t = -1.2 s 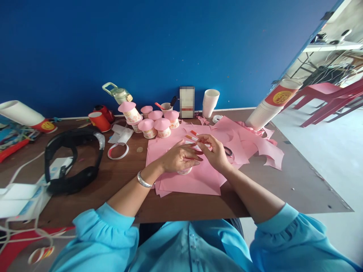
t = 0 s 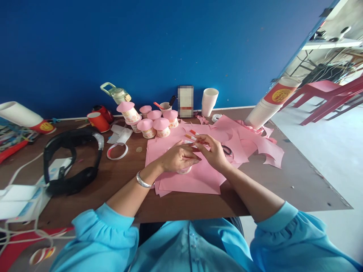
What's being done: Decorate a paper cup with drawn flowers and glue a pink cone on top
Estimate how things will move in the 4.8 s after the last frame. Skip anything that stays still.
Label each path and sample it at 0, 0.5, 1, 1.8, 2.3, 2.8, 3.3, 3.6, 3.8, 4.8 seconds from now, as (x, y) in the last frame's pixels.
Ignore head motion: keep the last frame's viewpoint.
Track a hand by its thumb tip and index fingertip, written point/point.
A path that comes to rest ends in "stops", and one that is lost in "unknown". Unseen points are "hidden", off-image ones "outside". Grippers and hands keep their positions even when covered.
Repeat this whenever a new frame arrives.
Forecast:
left hand: (200, 161)/(200, 164) (195, 168)/(199, 160) (195, 169)/(200, 156) (186, 172)/(186, 148) stops
right hand: (195, 143)/(194, 140) (196, 142)/(195, 140) (196, 142)/(195, 140) (180, 167)/(175, 151) (180, 166)/(176, 150) (181, 165)/(176, 153) (181, 166)/(176, 152) (181, 166)/(176, 152) (181, 166)/(176, 152) (193, 140)/(189, 122)

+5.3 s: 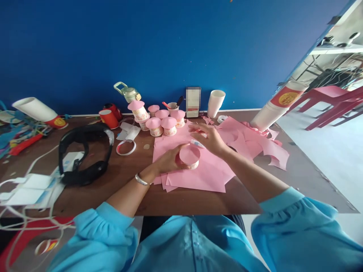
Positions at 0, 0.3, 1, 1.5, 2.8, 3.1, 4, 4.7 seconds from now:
left hand: (192, 167)/(190, 144) (193, 167)/(192, 145) (192, 170)/(191, 145) (194, 169)/(196, 138) (206, 159)/(209, 158) stops
right hand: (190, 133)/(186, 126) (188, 161)/(187, 136) (191, 155)/(192, 134) (201, 143)/(202, 132) (208, 139)/(206, 130) (207, 140)/(204, 130) (196, 137)/(193, 125) (205, 137)/(203, 129)

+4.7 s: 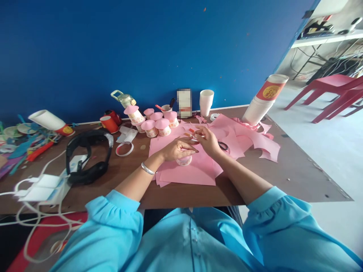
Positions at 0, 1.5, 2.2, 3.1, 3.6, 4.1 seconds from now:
left hand: (195, 153)/(199, 153) (185, 162)/(185, 142) (181, 161)/(182, 138) (171, 145)/(171, 131) (182, 154)/(182, 132) (194, 162)/(204, 147)
right hand: (195, 135)/(193, 127) (179, 157)/(176, 132) (179, 152)/(179, 128) (177, 156)/(177, 132) (190, 140)/(193, 120) (196, 133)/(197, 120)

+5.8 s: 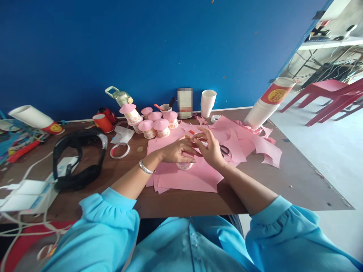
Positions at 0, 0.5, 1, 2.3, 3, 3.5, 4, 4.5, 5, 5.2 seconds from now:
left hand: (196, 163)/(202, 160) (197, 162)/(202, 161) (197, 160)/(202, 160) (187, 170)/(191, 140) (188, 167)/(188, 146) (185, 157)/(188, 139) (199, 160)/(203, 151) (198, 161)/(202, 156) stops
right hand: (195, 139)/(196, 129) (196, 140)/(196, 129) (195, 139)/(195, 130) (195, 139)/(196, 128) (182, 156)/(181, 137) (195, 141)/(196, 130) (199, 138)/(200, 126) (196, 140)/(196, 131) stops

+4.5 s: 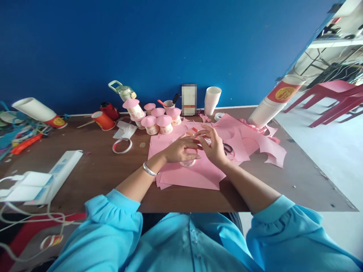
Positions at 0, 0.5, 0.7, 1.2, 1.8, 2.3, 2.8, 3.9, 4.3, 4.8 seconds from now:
right hand: (199, 137)/(199, 128) (198, 138)/(197, 128) (198, 138)/(197, 129) (196, 138)/(196, 129) (196, 138)/(195, 131) (196, 138)/(195, 131) (198, 137)/(197, 130) (199, 136)/(198, 130) (198, 136)/(197, 129) (198, 132)/(195, 120)

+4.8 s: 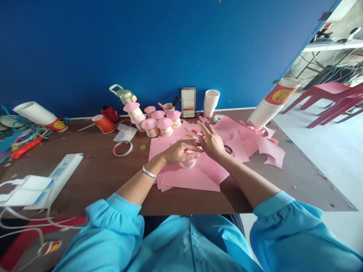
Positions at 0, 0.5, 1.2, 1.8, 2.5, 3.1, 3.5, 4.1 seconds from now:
left hand: (200, 156)/(203, 154) (200, 158)/(203, 154) (201, 158)/(205, 154) (187, 170)/(187, 139) (185, 165)/(183, 136) (208, 159)/(209, 147) (204, 155)/(207, 151) (200, 162)/(205, 147)
right hand: (198, 133)/(194, 122) (188, 118)/(185, 106) (188, 118)/(186, 105) (183, 156)/(182, 135) (186, 157)/(189, 131) (210, 140)/(212, 121) (210, 139)/(212, 120) (198, 149)/(197, 130)

